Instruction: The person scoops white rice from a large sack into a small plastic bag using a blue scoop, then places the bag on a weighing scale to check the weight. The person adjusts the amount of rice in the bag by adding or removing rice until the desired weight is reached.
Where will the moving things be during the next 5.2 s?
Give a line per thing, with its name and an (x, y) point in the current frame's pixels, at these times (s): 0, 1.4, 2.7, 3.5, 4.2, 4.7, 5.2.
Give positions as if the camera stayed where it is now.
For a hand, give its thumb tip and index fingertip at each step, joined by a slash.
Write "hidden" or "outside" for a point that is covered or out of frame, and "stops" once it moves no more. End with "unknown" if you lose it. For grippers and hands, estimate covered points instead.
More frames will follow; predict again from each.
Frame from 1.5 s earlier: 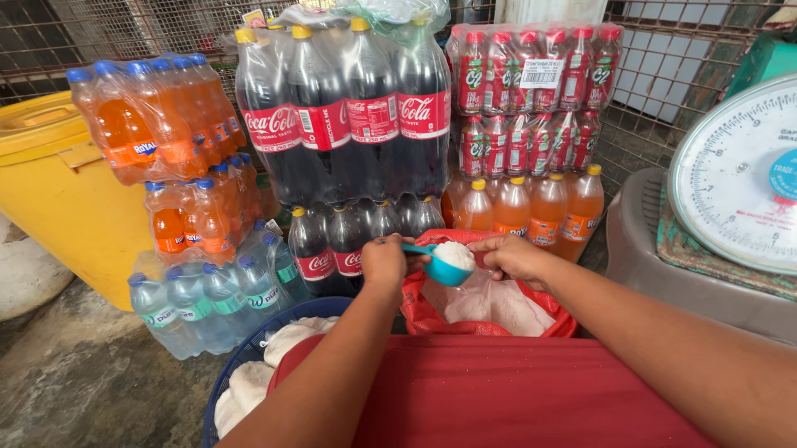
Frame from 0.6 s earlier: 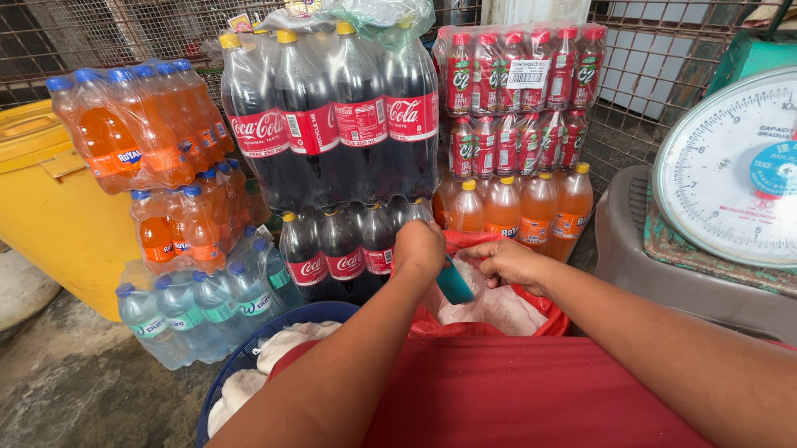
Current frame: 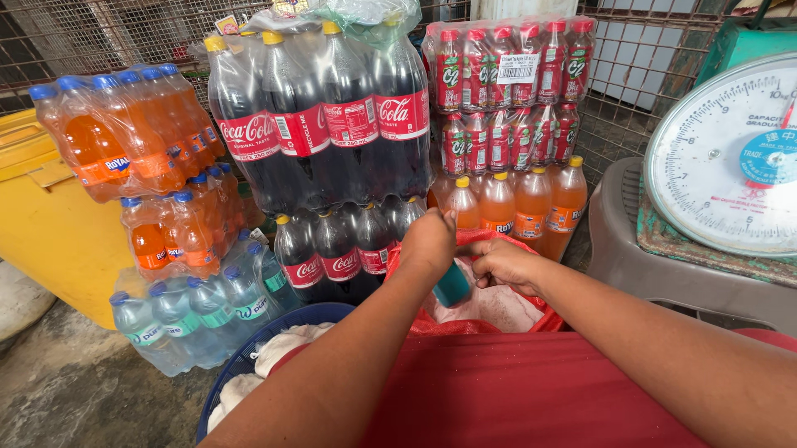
blue plastic scoop: (451, 286) (448, 281) (398, 280) (396, 276) (407, 274) (405, 274) (437, 262)
small clear plastic bag of rice: (460, 302) (456, 299) (443, 301) (445, 302) (441, 303) (441, 301) (454, 299)
left hand: (452, 210)/(441, 226) (439, 225)/(433, 216) (353, 247)/(353, 248) (352, 245)/(353, 244) (359, 240)/(359, 240) (357, 240)/(359, 241) (376, 237)/(380, 238)
right hand: (477, 274)/(454, 255) (482, 270)/(458, 251) (465, 295)/(453, 299) (461, 300)/(462, 299) (465, 309)/(458, 311) (468, 306)/(463, 299) (443, 241)/(441, 240)

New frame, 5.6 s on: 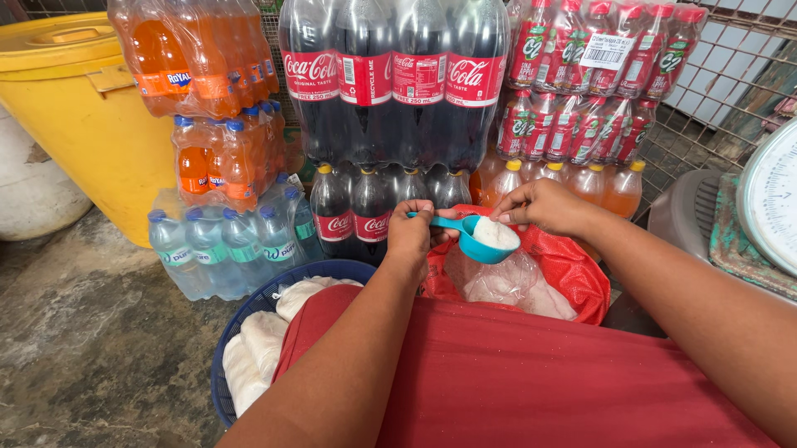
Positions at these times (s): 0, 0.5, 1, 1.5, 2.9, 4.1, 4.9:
blue plastic scoop: (486, 239) (483, 233) (484, 232) (478, 237) (479, 239) (514, 218) (521, 220)
left hand: (426, 203)/(431, 205) (426, 198)/(430, 199) (425, 199)/(430, 199) (427, 199)/(431, 201) (428, 199)/(432, 199) (454, 186)/(456, 187) (471, 180)/(472, 182)
right hand: (503, 220)/(496, 219) (503, 239)/(501, 227) (500, 217)/(501, 220) (498, 244)/(498, 236) (490, 237)/(486, 228) (574, 185)/(572, 181) (566, 218)/(558, 214)

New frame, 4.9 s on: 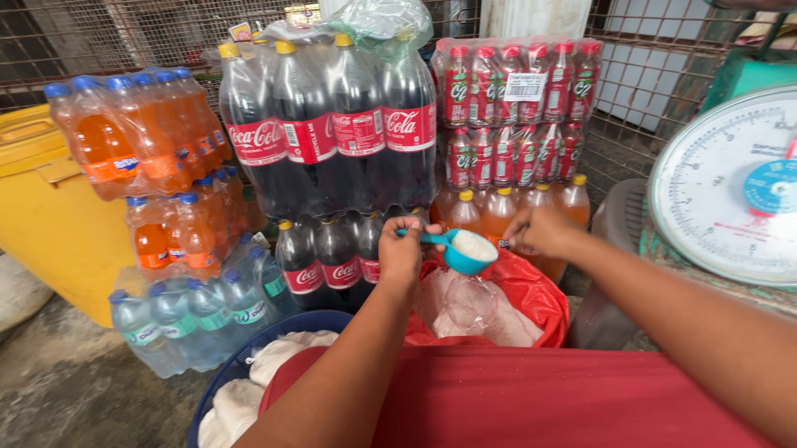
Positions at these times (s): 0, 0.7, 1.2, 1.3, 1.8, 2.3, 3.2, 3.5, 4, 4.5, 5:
blue plastic scoop: (467, 251) (452, 287) (454, 296) (450, 299) (452, 300) (450, 300) (457, 297) (451, 300) (448, 300) (433, 276) (434, 279)
left hand: (415, 220)/(417, 222) (436, 237)/(434, 239) (446, 240)/(442, 231) (444, 244)/(442, 232) (445, 241)/(441, 235) (443, 242)/(440, 236) (452, 239)/(449, 236) (449, 241)/(447, 238) (450, 244)/(449, 238) (421, 232)/(417, 225) (432, 277)/(435, 264)
right hand: (512, 241)/(506, 239) (487, 308)/(471, 281) (489, 302)/(468, 267) (485, 302)/(466, 270) (484, 304)/(464, 271) (486, 304)/(468, 267) (489, 305)/(466, 274) (489, 306)/(465, 273) (487, 305)/(466, 273) (489, 309)/(466, 290) (492, 325)/(468, 315)

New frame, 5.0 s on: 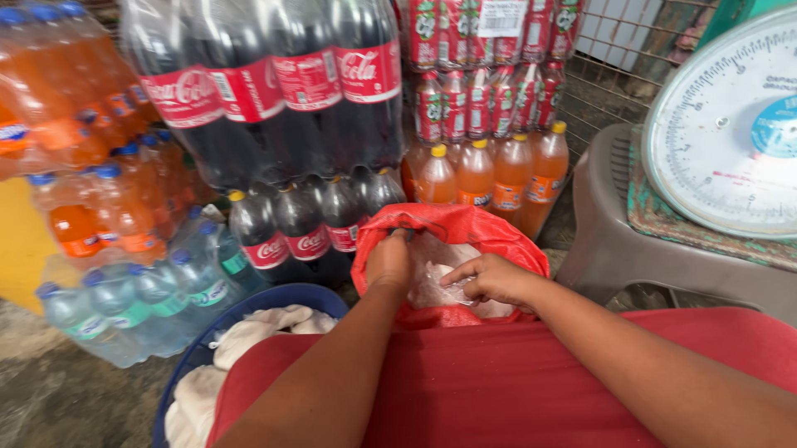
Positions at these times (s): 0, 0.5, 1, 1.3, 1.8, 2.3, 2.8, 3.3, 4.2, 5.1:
blue plastic scoop: (406, 249) (408, 249) (410, 263) (414, 256) (382, 245) (410, 246) (424, 264) (420, 259) stops
left hand: (403, 245)/(406, 231) (410, 265)/(414, 263) (391, 256)/(399, 256) (375, 242)/(380, 241) (323, 223)/(337, 223) (359, 200)/(366, 206) (404, 202)/(397, 206) (394, 202)/(392, 204) (396, 201)/(396, 205) (408, 199)/(403, 198)
right hand: (470, 296)/(444, 285) (471, 297)/(443, 285) (471, 295)/(444, 285) (472, 289)/(445, 275) (461, 261)/(436, 236) (456, 252)/(436, 224) (457, 258)/(435, 225) stops

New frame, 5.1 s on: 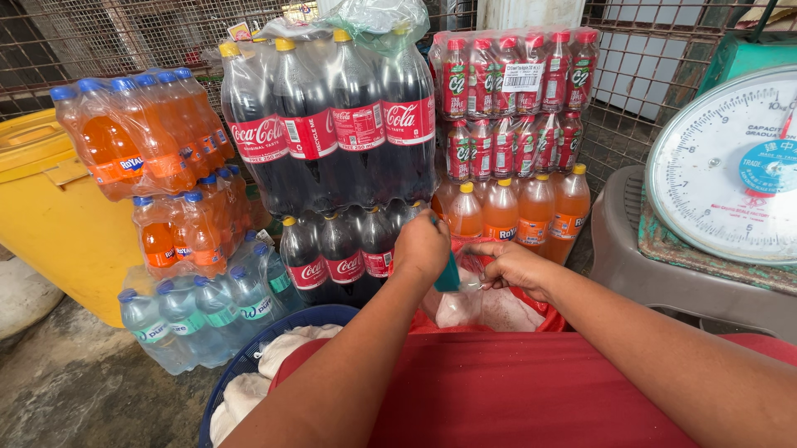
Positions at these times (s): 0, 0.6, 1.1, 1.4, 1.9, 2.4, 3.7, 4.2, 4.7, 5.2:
blue plastic scoop: (447, 275) (429, 274) (430, 293) (430, 303) (423, 295) hidden (487, 279) (469, 268) (424, 251) (443, 254)
small clear plastic bag of rice: (458, 301) (457, 295) (462, 292) (467, 287) (455, 295) (460, 294) (474, 301) (465, 299) (461, 295) (457, 299)
left hand: (441, 222)/(437, 222) (424, 233)/(423, 233) (450, 278)/(438, 278) (449, 269)/(440, 264) (425, 254)/(420, 255) (440, 239)/(439, 235) (477, 263)/(478, 270) (426, 245)/(438, 253) (370, 229)/(384, 234) (393, 211)/(404, 217)
right hand: (487, 278)/(463, 249) (487, 275)/(467, 251) (496, 274)/(477, 250) (499, 259)/(481, 236) (489, 280)/(468, 273) (487, 303)/(466, 290) (494, 314)/(468, 300) (493, 303)/(468, 287) (487, 278)/(466, 256) (484, 271)/(466, 246)

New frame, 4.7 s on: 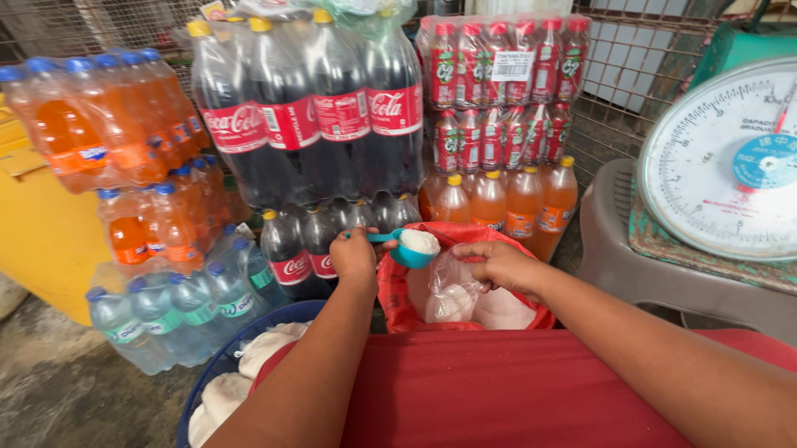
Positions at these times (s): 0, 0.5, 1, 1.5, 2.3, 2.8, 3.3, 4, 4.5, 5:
blue plastic scoop: (413, 248) (433, 252) (443, 273) (441, 275) (440, 273) (435, 274) stops
left hand: (358, 226)/(372, 231) (381, 208)/(392, 214) (421, 212)/(424, 217) (425, 214)/(428, 233) (419, 209)/(424, 221) (420, 212)/(422, 218) (417, 208)/(420, 212) (419, 209)/(424, 218) (415, 210)/(420, 214) (426, 207)/(425, 219)

